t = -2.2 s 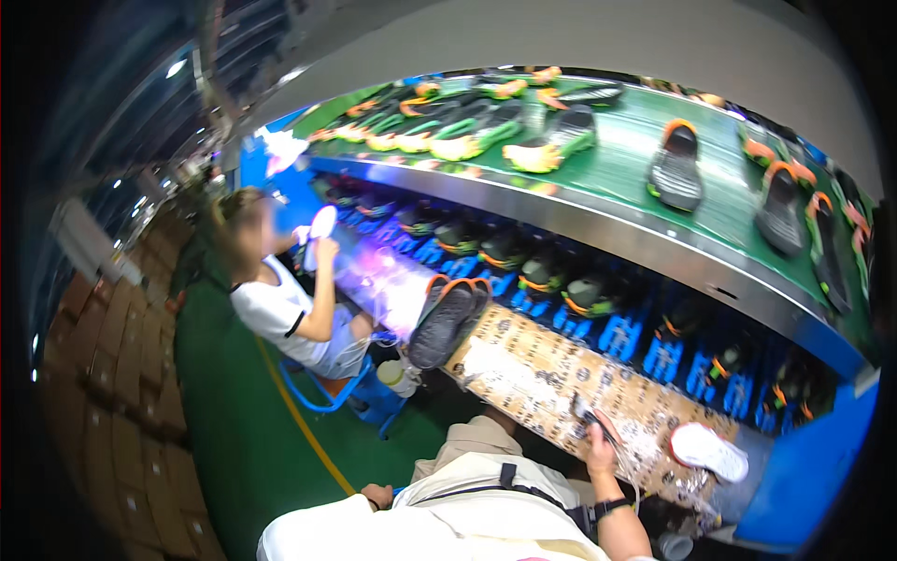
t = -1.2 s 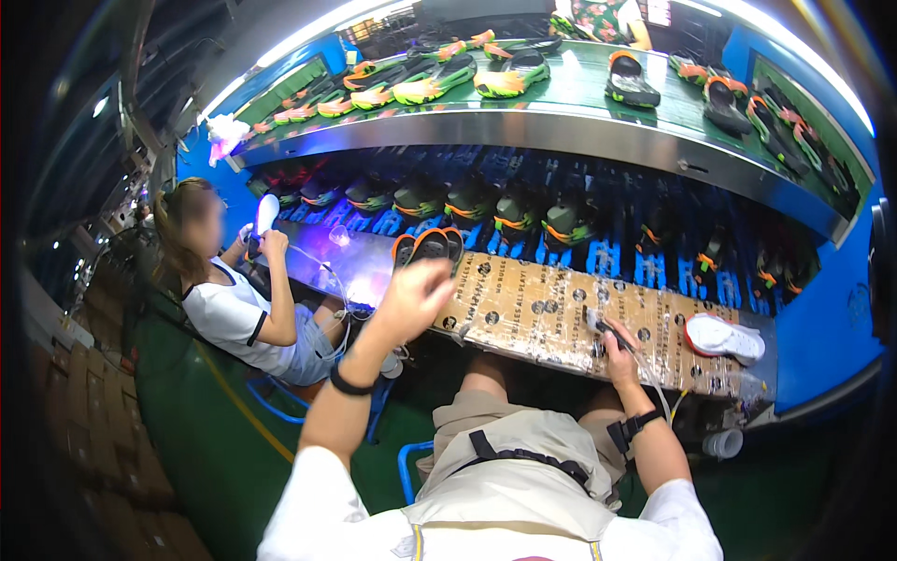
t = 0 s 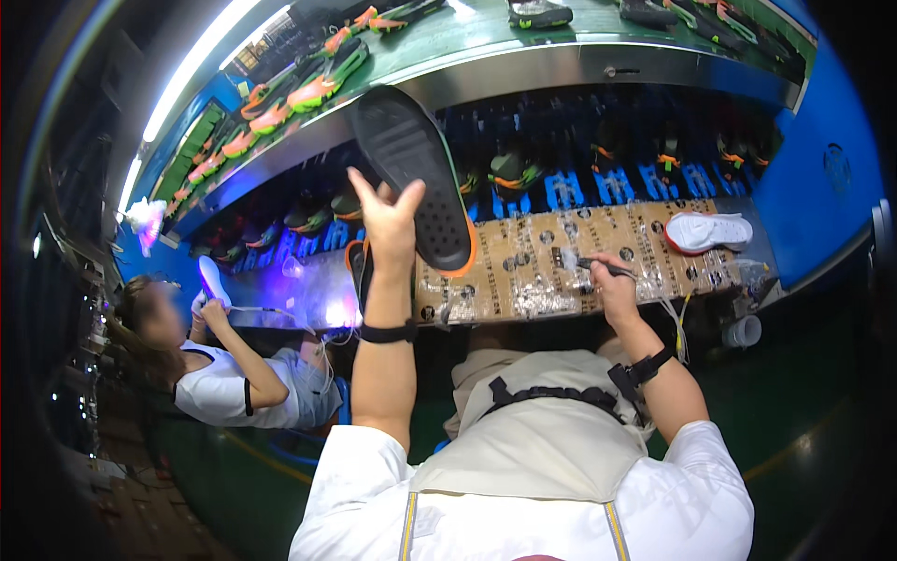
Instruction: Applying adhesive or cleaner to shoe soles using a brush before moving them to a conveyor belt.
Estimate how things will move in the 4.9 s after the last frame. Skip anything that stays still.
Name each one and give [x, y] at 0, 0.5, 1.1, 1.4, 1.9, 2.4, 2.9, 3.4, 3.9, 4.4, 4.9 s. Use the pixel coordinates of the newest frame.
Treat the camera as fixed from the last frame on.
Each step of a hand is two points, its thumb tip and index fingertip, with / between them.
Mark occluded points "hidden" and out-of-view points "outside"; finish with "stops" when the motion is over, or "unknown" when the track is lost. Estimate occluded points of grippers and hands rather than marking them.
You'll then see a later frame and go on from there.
black glue brush with tube: [589, 264] [530, 261] [506, 287] [514, 235] [495, 296] [488, 320] [497, 287] [515, 278] [511, 306] [555, 255] [543, 260]
black sole with orange heel: [413, 175] [473, 282] [486, 282] [496, 286] [479, 284] [432, 250] [413, 221] [481, 199] [521, 227] [438, 217] [482, 315]
left hand: [418, 184]/[357, 169] [426, 276]/[475, 255] [440, 270]/[484, 254] [453, 270]/[503, 255] [438, 261]/[482, 248] [388, 248]/[453, 226] [356, 217]/[446, 191] [408, 157]/[474, 144] [508, 169]/[528, 204] [381, 209]/[428, 185] [446, 314]/[493, 310]
right hand: [591, 264]/[587, 260] [525, 258]/[517, 254] [506, 284]/[500, 272] [505, 248]/[497, 233] [494, 300]/[479, 287] [485, 334]/[467, 319] [495, 304]/[477, 286] [509, 298]/[489, 278] [510, 326]/[482, 311] [551, 265]/[539, 253] [533, 264]/[531, 262]

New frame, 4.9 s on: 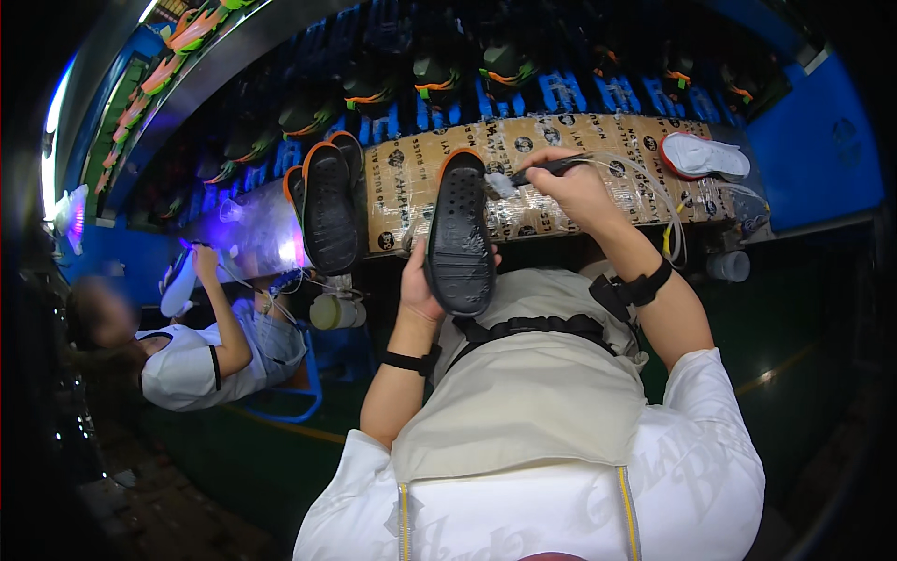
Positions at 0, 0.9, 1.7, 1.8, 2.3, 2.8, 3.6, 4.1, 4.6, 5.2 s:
black glue brush with tube: [538, 171] [515, 122] [485, 182] [470, 214] [490, 248] [506, 236] [521, 243] [554, 150] [522, 243] [556, 176]
black sole with orange heel: [461, 233] [480, 192] [465, 189] [452, 175] [413, 146] [400, 110] [498, 127] [481, 158] [469, 162] [457, 161]
left hand: [419, 235]/[473, 226] [443, 209]/[506, 186] [425, 202]/[472, 177] [408, 210]/[468, 178] [389, 178]/[456, 147] [340, 144]/[439, 102] [441, 100]/[482, 103] [440, 153]/[491, 151] [428, 171]/[480, 167] [426, 182]/[460, 163]
right hand: [527, 175]/[522, 173] [501, 126]/[496, 110] [474, 184]/[459, 163] [467, 232]/[451, 214] [487, 247]/[466, 229] [502, 258]/[483, 237] [517, 268]/[489, 252] [549, 162]/[537, 146] [520, 260]/[496, 245] [546, 174]/[537, 164]

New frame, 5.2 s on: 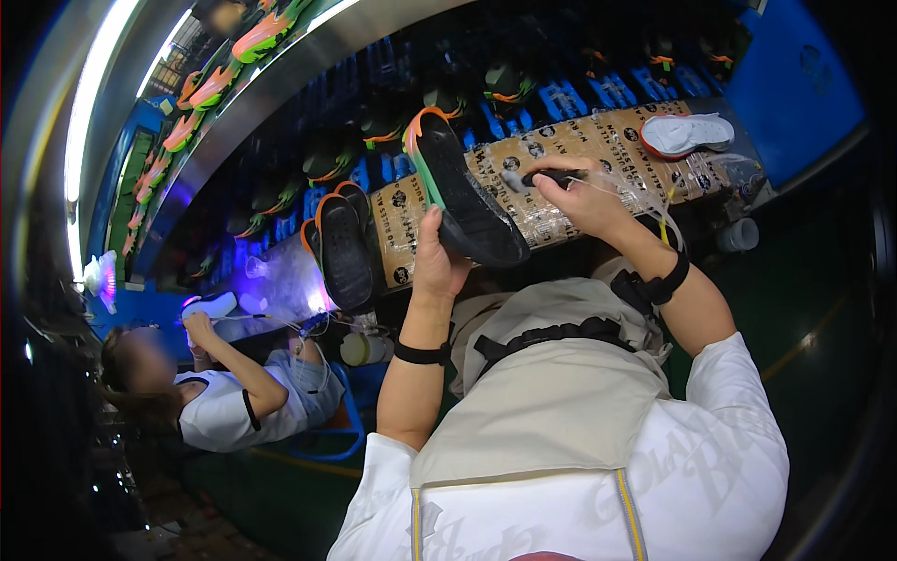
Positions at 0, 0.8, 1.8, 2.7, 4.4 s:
black glue brush with tube: [547, 178] [571, 190] [568, 194] [534, 172] [464, 231]
black sole with orange heel: [462, 189] [439, 107] outside hidden hidden
black sole with orange heel: [268, 31] [268, 31] [277, 37] [447, 219] [435, 213]
left hand: [432, 204]/[461, 185] [362, 83]/[473, 68] [250, 15]/[253, 23] [386, 206]/[445, 176] [371, 206]/[415, 169]
right hand: [537, 177]/[528, 171] [566, 193]/[564, 179] [564, 197]/[561, 184] [530, 173]/[518, 167] [470, 242]/[450, 228]

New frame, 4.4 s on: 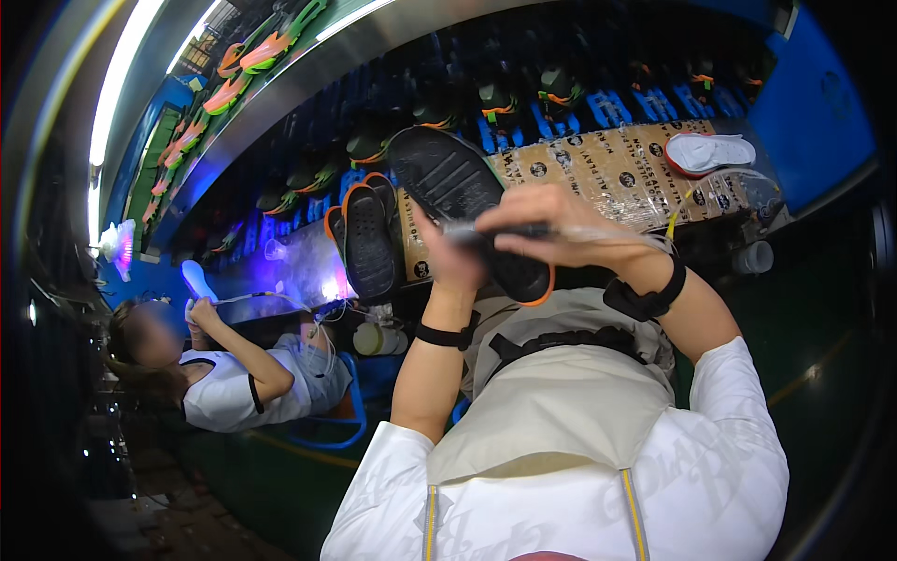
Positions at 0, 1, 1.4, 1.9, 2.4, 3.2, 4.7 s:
black glue brush with tube: [502, 231] [533, 214] [539, 244] [540, 233] [581, 186] [555, 163] [501, 187]
black sole with orange heel: [468, 210] [414, 138] [494, 131] [511, 146] [438, 202] [513, 242] [495, 203]
left hand: [407, 198]/[453, 166] [326, 127]/[440, 84] [435, 69]/[504, 66] [488, 79]/[527, 99] [362, 212]/[406, 173] [477, 255]/[527, 237] [451, 227]/[503, 197]
right hand: [507, 242]/[488, 227] [529, 239]/[503, 214] [533, 260]/[507, 250] [538, 246]/[509, 233] [577, 196]/[566, 184] [540, 167]/[540, 165] [495, 191]/[482, 171]

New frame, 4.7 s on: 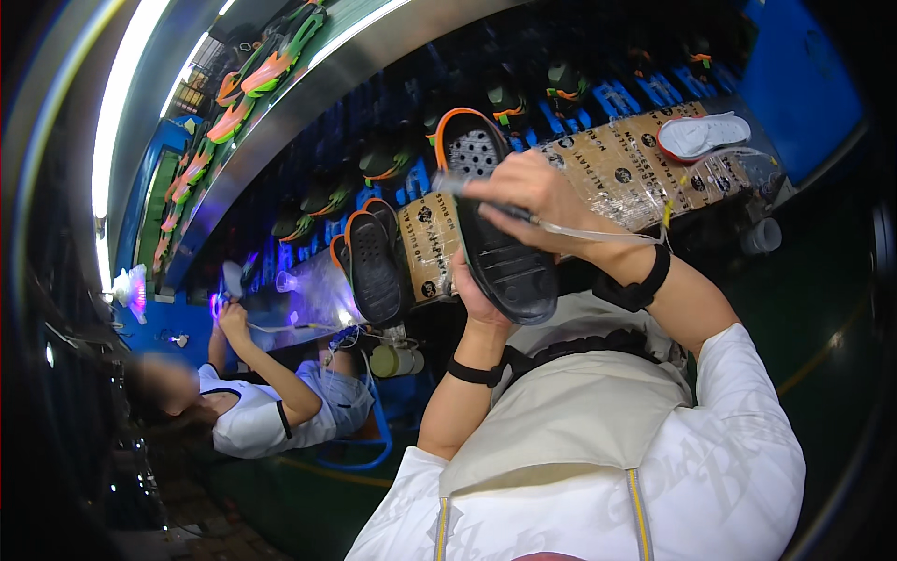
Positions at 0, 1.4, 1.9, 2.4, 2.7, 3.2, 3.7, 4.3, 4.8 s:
black glue brush with tube: [493, 202] [524, 265] [539, 272] [529, 233] [521, 287] [550, 294] [573, 263] [578, 225] [603, 179]
black sole with orange heel: [493, 217] [431, 181] [477, 182] [467, 187] [444, 185] [507, 207] [509, 219] [491, 215] [467, 222]
left hand: [453, 246]/[501, 210] [385, 208]/[457, 163] [416, 182]/[471, 163] [420, 185]/[463, 163] [386, 196]/[463, 158] [455, 184]/[491, 183] [459, 191]/[488, 192] [447, 206]/[486, 199] [439, 244]/[474, 221]
right hand: [489, 207]/[473, 189] [524, 293]/[497, 276] [540, 298]/[512, 287] [526, 258]/[505, 243] [519, 309]/[491, 291] [557, 314]/[529, 303] [577, 277]/[546, 271] [574, 247]/[552, 225] [596, 183]/[593, 169]

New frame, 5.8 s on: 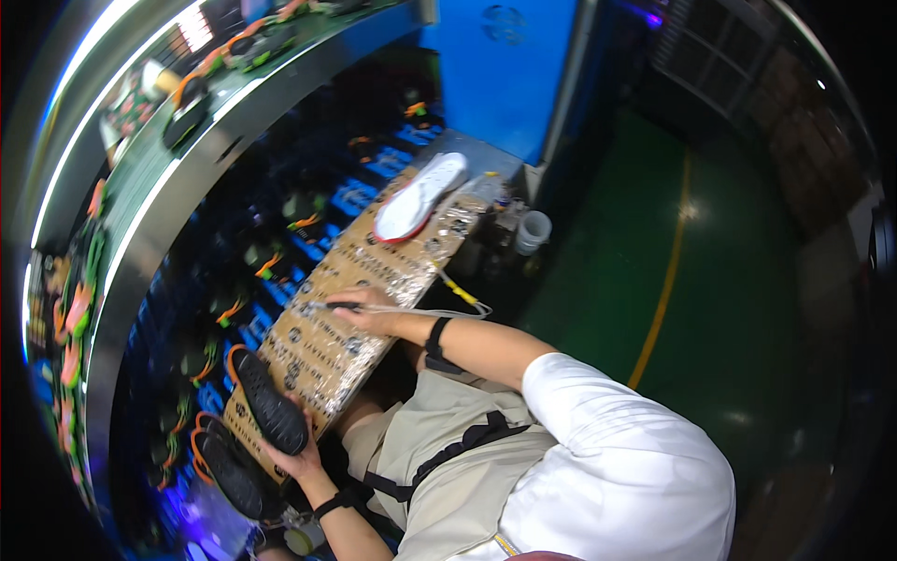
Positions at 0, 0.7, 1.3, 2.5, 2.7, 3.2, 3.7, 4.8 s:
black glue brush with tube: [336, 306] [349, 298] [343, 300] [345, 300] [346, 304] [341, 307] [341, 307] [355, 289]
black sole with orange heel: [268, 400] [265, 399] [266, 406] [269, 403] [268, 402] [210, 309] [124, 176] [124, 176]
black sole with orange heel: [93, 264] [93, 264] [93, 264] [93, 264] [93, 264] [93, 264] [93, 264] [200, 355]
left hand: [254, 435]/[270, 398] [257, 436]/[275, 396] [262, 448]/[270, 403] [253, 441]/[271, 400] [251, 439]/[272, 397] [147, 375]/[205, 309] [99, 232]/[110, 221] [164, 368]/[171, 349]
right hand: [336, 314]/[328, 302] [345, 305]/[336, 292] [343, 306]/[334, 293] [345, 306]/[337, 295] [346, 309]/[336, 299] [343, 312]/[332, 302] [340, 313]/[330, 302] [352, 293]/[348, 291]

